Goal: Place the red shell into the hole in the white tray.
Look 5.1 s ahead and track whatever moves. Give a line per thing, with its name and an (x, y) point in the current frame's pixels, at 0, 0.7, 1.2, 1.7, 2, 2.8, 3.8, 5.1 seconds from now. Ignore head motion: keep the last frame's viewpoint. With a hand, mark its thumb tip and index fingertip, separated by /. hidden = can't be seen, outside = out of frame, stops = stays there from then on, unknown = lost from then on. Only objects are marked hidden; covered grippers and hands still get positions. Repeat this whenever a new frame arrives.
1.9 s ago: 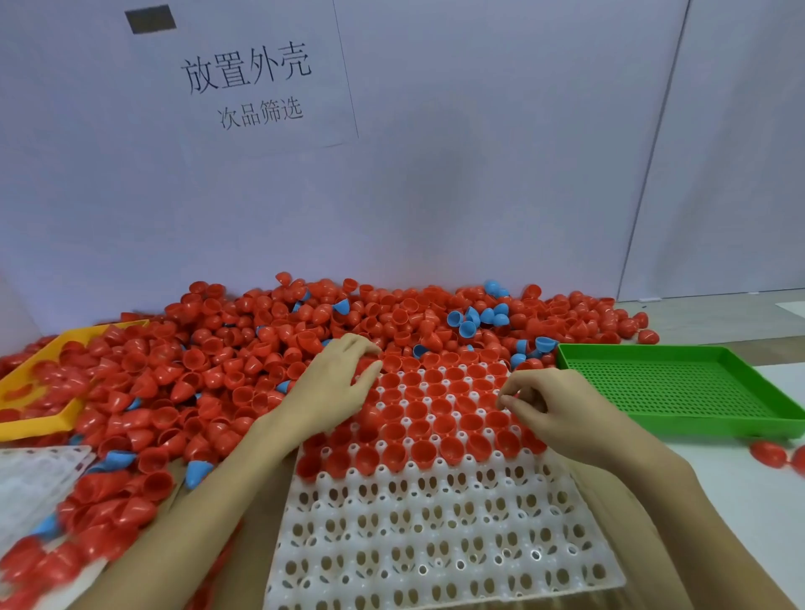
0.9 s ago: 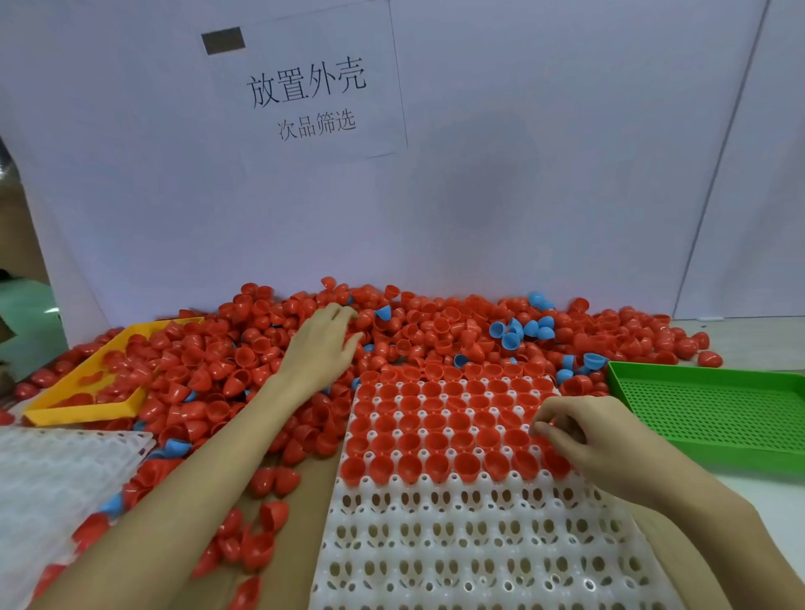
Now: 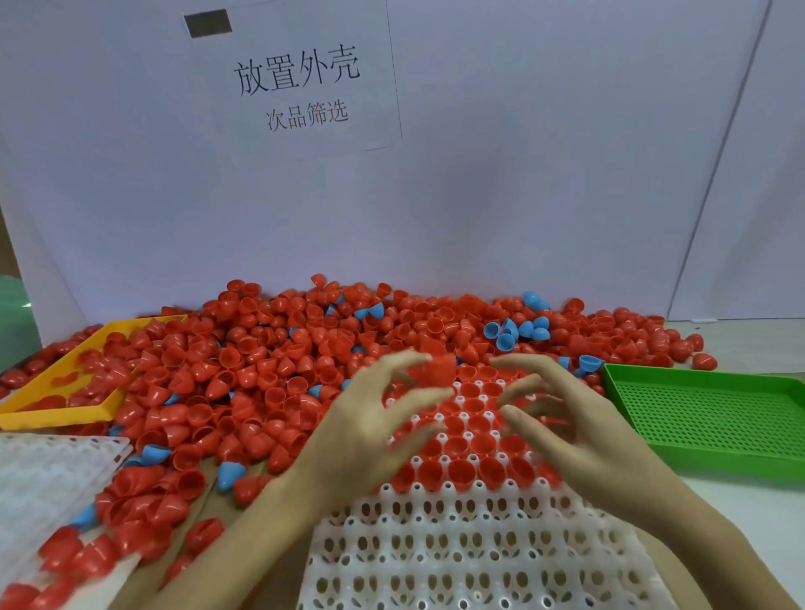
red plastic shell: (438, 372) (434, 452) (420, 441) (428, 449) (432, 443) (447, 429) (433, 424) (405, 404)
red plastic shell: (421, 371) (415, 462) (404, 441) (409, 424) (409, 431) (422, 432) (406, 421) (409, 442)
left hand: (440, 417)/(440, 384) (434, 464)/(432, 435) (424, 462)/(422, 418) (409, 440)/(406, 392) (413, 449)/(408, 413) (415, 450)/(407, 401) (401, 439)/(389, 407) (393, 431)/(433, 432)
right hand: (503, 418)/(490, 375) (466, 436)/(462, 452) (441, 436)/(441, 446) (422, 481)/(428, 411) (431, 471)/(427, 431) (445, 460)/(444, 423) (466, 408)/(452, 388) (436, 467)/(432, 383)

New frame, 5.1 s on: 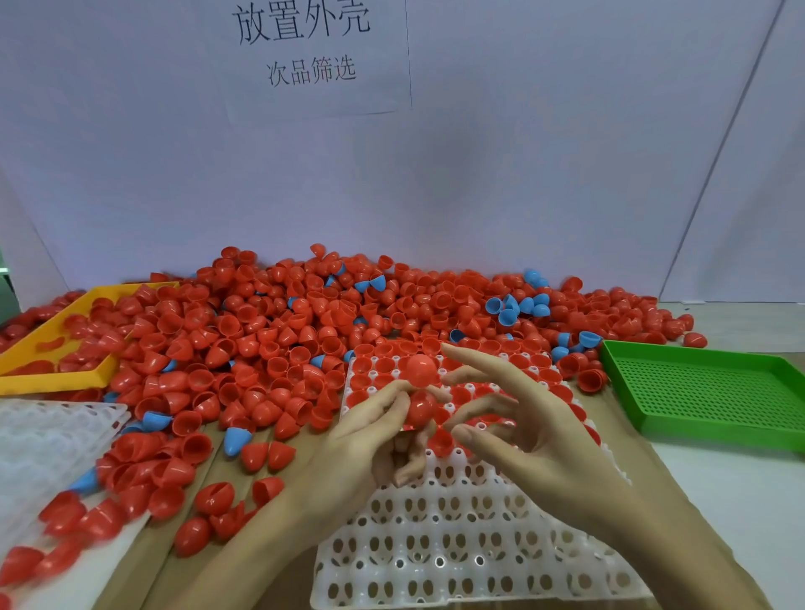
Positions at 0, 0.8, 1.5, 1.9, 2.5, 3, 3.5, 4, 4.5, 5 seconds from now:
red plastic shell: (421, 371) (441, 391) (437, 445) (382, 478) (340, 511) (348, 510) stops
red plastic shell: (419, 410) (434, 416) (430, 407) (377, 444) (342, 470) (352, 469) stops
red plastic shell: hidden hidden hidden hidden hidden hidden hidden hidden (321, 325) (429, 411)
left hand: (410, 397)/(448, 399) (443, 419)/(436, 383) (419, 408)/(428, 384) (329, 361)/(345, 370) (331, 368)/(342, 380) (336, 373)/(346, 385) (342, 390)/(349, 389) (322, 334)/(320, 315) (337, 328)/(332, 318) (449, 432)/(435, 392)
right hand: (456, 431)/(453, 349) (464, 404)/(457, 403) (446, 439)/(430, 416) (390, 460)/(369, 451) (325, 487)/(338, 475) (350, 454)/(359, 460) (475, 387)/(468, 400) (497, 388)/(485, 397) (486, 400)/(481, 412) (461, 431)/(449, 365)

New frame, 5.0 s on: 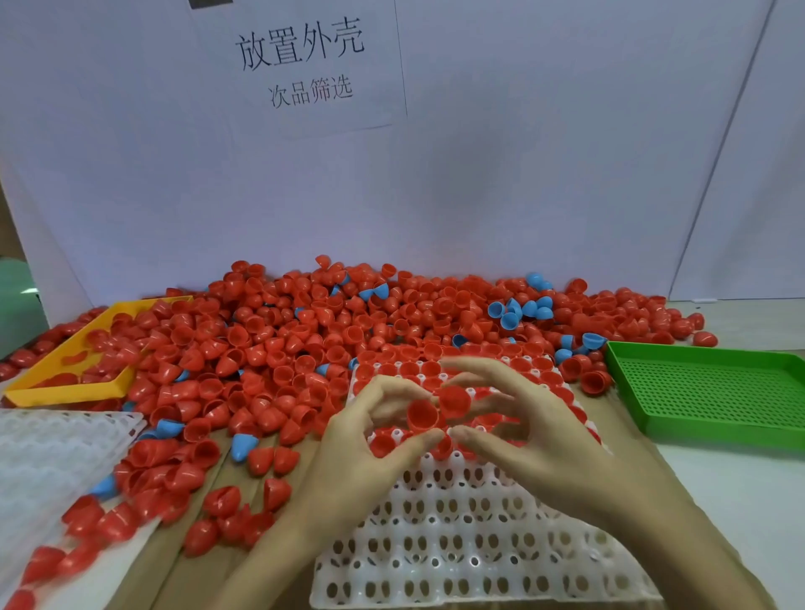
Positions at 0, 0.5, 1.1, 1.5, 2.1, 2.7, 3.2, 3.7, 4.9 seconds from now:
red plastic shell: (423, 414) (421, 415) (419, 417) (421, 424) (422, 440) (403, 426) (376, 492) (380, 498) (380, 498)
red plastic shell: (453, 401) (457, 416) (455, 419) (444, 436) (449, 414) (428, 441) (381, 470) stops
left hand: (442, 434)/(428, 395) (434, 435)/(417, 395) (424, 420)/(416, 394) (416, 413)/(427, 411) (402, 400)/(423, 452) (407, 416)/(398, 410) (377, 480)/(382, 476) (351, 410)/(351, 402) (350, 338)/(354, 323)
right hand: (454, 433)/(441, 369) (445, 442)/(446, 401) (457, 409)/(449, 428) (450, 422)/(436, 406) (436, 430)/(435, 431) (416, 457)/(425, 431) (455, 420)/(446, 412) (466, 420)/(449, 423) (459, 398)/(444, 409)

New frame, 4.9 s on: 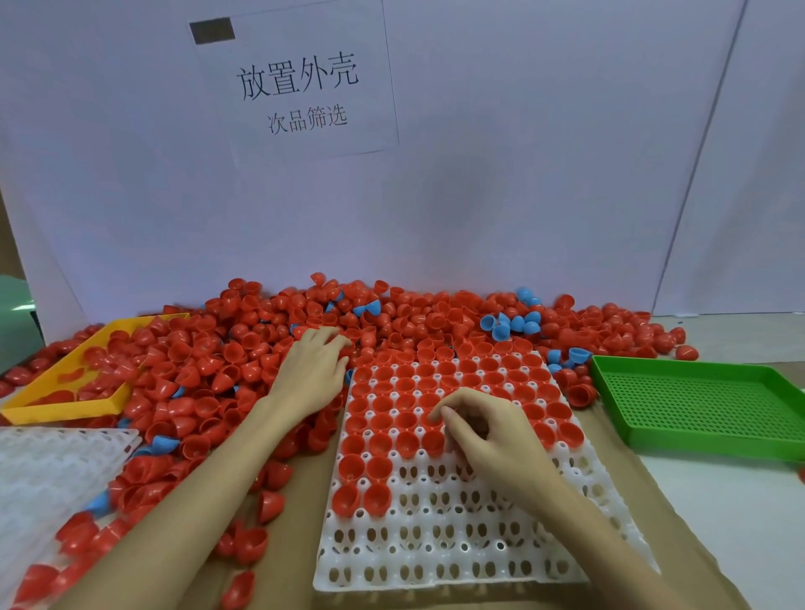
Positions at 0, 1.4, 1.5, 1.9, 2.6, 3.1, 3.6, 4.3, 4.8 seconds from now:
red plastic shell: hidden (400, 386) (367, 373) (355, 391) (406, 418) (419, 433) (404, 409) (398, 492) (406, 510)
red plastic shell: hidden (442, 417) (444, 414) (442, 414) (424, 395) (446, 409) (425, 435) (407, 459) (405, 477)
left hand: (344, 353)/(348, 338) (383, 392)/(387, 378) (356, 382)/(355, 364) (375, 388)/(380, 381) (402, 404)/(412, 399) (424, 416)/(426, 410) (400, 390)/(393, 388) (398, 467)/(404, 464) (413, 494)/(403, 482)
right hand: (448, 411)/(434, 421) (435, 427)/(438, 394) (435, 427)/(437, 393) (432, 431)/(432, 402) (425, 442)/(425, 397) (431, 422)/(432, 395) (423, 437)/(413, 425) (470, 409)/(450, 421) (462, 418)/(442, 434)

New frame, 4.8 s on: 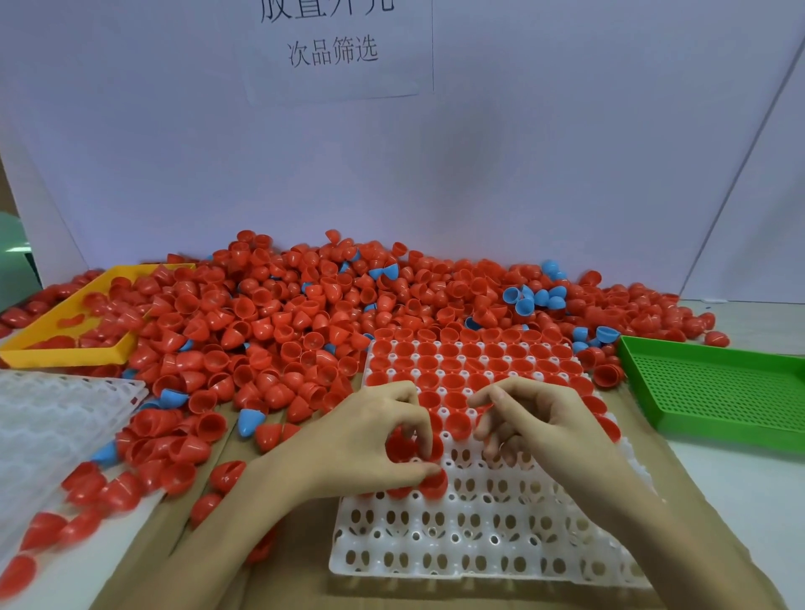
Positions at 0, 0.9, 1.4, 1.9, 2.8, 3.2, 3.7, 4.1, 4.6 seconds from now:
red plastic shell: hidden hidden (418, 410) (441, 382) (454, 391) (442, 381) (441, 411) (468, 483) (468, 483)
red plastic shell: hidden hidden (445, 412) (467, 387) (460, 423) (454, 411) (458, 445) stops
left hand: (439, 467)/(427, 454) (336, 352)/(340, 340) (425, 399)/(415, 410) (447, 397)/(440, 365) (455, 393)/(457, 375) (442, 381)/(430, 343) (444, 407)/(430, 390) (468, 437)/(463, 435) (483, 464)/(474, 458)
right hand: (495, 392)/(472, 408) (486, 396)/(464, 413) (448, 429)/(449, 379) (484, 390)/(470, 366) (463, 407)/(464, 413) (447, 430)/(455, 428) (471, 408)/(462, 384) (495, 390)/(482, 385) (504, 382)/(489, 379)

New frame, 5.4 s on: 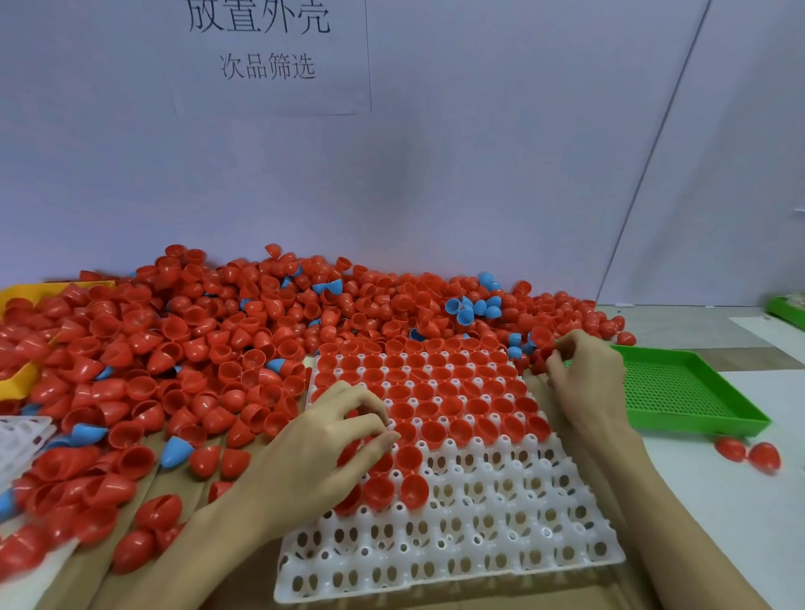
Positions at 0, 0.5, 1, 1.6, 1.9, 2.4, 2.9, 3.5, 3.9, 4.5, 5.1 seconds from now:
red plastic shell: hidden (418, 422) (393, 404) (398, 402) (387, 408) (387, 404) (401, 417) (403, 429) (438, 458) stops
red plastic shell: (543, 361) (408, 389) (436, 327) (424, 384) (421, 401) (402, 381) (410, 381) (432, 433) (447, 486) stops
left hand: (395, 430)/(390, 445) (430, 444)/(405, 379) (390, 417)/(391, 395) (395, 418)/(402, 390) (400, 431)/(392, 389) (374, 386)/(407, 434) (412, 436)/(409, 400) (400, 427)/(406, 418) (418, 479)/(412, 467) (371, 387)/(375, 388) (343, 321)/(343, 317)
right hand: (556, 351)/(556, 353) (421, 416)/(419, 420) (454, 363)/(450, 341) (421, 405)/(413, 373) (409, 422)/(415, 386) (404, 421)/(399, 365) (412, 411)/(415, 365) (432, 427)/(429, 420) (443, 470)/(433, 457) (436, 455)/(436, 452) (440, 429)/(435, 437)

